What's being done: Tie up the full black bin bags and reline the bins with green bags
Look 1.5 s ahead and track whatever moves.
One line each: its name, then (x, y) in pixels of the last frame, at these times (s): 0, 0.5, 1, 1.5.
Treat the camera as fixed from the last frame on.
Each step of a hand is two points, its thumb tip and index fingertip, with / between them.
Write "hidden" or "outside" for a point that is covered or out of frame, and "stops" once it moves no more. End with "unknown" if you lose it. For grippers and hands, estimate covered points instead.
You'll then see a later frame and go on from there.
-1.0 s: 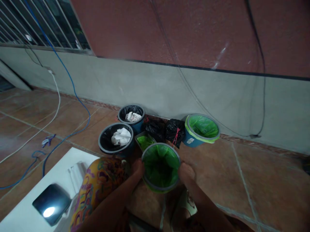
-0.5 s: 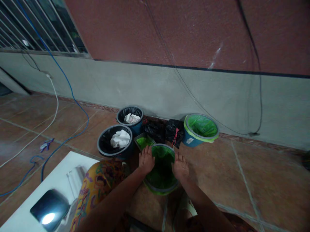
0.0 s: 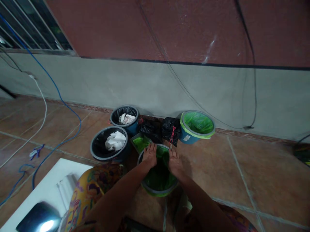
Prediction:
left hand: (156, 159)/(156, 145) (164, 185)/(163, 173) (161, 194)/(161, 191) (153, 176)/(150, 164)
right hand: (173, 162)/(170, 149) (169, 173)/(166, 163) (167, 181)/(163, 178) (172, 170)/(176, 160)

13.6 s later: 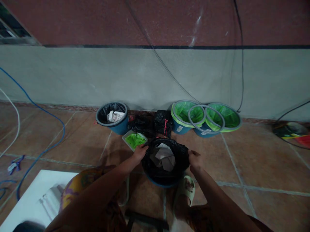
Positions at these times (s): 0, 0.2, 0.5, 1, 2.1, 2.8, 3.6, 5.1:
left hand: (149, 148)/(150, 148) (148, 147)/(150, 148) (145, 145)/(148, 145) (139, 144)/(141, 143) (140, 150)/(141, 150) (151, 146)/(150, 135) (157, 137)/(159, 139) (179, 153)/(182, 135)

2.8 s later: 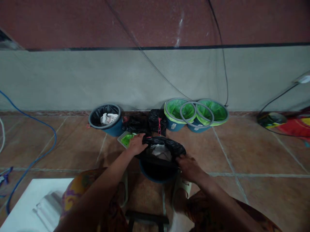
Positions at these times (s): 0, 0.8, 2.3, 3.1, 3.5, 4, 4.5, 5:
black bin bag with red drawstring: (160, 153) (161, 154) (160, 161) (157, 163) (155, 162) (156, 161) (156, 158) (155, 162)
left hand: (146, 144)/(144, 134) (151, 136)/(153, 137) (170, 147)/(172, 131) (174, 145)/(178, 133) (162, 131)/(166, 126) (171, 135)/(173, 129) (161, 130)/(162, 129) (164, 131)/(167, 129)
right hand: (181, 170)/(177, 164) (183, 154)/(182, 158) (159, 149)/(167, 131) (155, 149)/(155, 143) (155, 158)/(156, 150) (158, 151)/(161, 145) (165, 144)/(162, 147) (152, 155)/(151, 157)

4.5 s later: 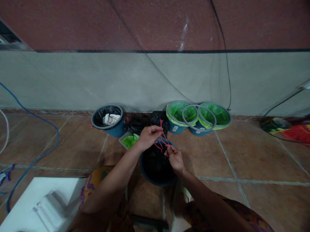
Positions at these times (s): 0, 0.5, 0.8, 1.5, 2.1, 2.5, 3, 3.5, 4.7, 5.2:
black bin bag with red drawstring: (158, 160) (156, 165) (158, 162) (160, 159) (162, 166) (160, 163) (161, 167) (161, 166) stops
left hand: (164, 133)/(164, 131) (167, 134)/(170, 132) (149, 132)/(150, 131) (161, 143)/(163, 146) (171, 159)/(169, 162) (165, 151)/(165, 152) (166, 153)/(169, 155) (166, 151)/(168, 154) (156, 154)/(158, 157) (162, 148)/(161, 153)
right hand: (167, 146)/(164, 149) (154, 157)/(152, 159) (161, 149)/(160, 154) (171, 144)/(171, 145) (166, 146)/(162, 148) (166, 153)/(167, 160) (165, 152)/(164, 155) (167, 151)/(166, 153) (175, 153)/(180, 159) (168, 153)/(175, 161)

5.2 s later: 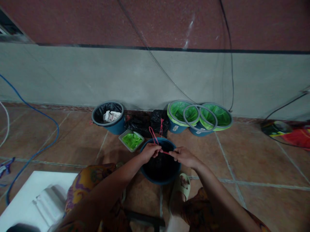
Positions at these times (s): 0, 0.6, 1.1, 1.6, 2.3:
left hand: (162, 147)/(160, 152) (166, 152)/(166, 156) (164, 149)/(163, 151) (163, 155)/(164, 155) (163, 151)/(163, 153)
right hand: (168, 152)/(175, 160) (175, 139)/(169, 139) (165, 154)/(164, 155) (169, 153)/(163, 150) (164, 151)/(163, 154)

